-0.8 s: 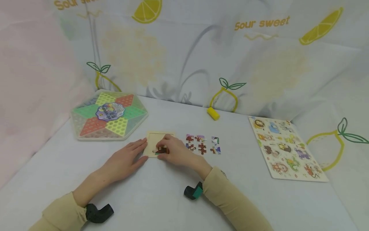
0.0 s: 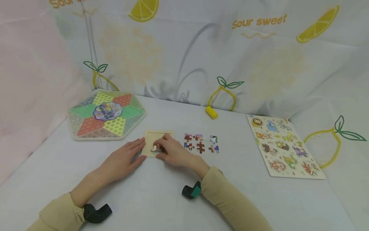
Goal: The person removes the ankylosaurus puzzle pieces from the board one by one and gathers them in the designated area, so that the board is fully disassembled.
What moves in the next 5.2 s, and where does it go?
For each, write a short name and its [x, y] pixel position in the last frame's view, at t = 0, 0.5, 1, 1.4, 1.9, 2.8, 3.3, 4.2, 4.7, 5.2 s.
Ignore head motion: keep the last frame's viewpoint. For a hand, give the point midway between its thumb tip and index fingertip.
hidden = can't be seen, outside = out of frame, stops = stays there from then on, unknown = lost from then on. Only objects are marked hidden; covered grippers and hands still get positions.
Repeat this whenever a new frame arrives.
brown and green jigsaw edge piece: [157, 150] [158, 150] [157, 150] [157, 150] [162, 149] [201, 157] stops
right hand: [151, 152] [150, 152] [152, 148] [152, 148] [159, 147] [201, 157] stops

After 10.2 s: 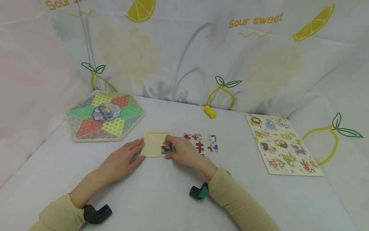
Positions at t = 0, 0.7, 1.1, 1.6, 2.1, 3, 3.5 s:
green jigsaw corner piece: [165, 150] [165, 150] [169, 149] [213, 153] [214, 157] stops
right hand: [161, 152] [161, 153] [166, 148] [208, 151] [211, 155] [211, 158] [213, 160]

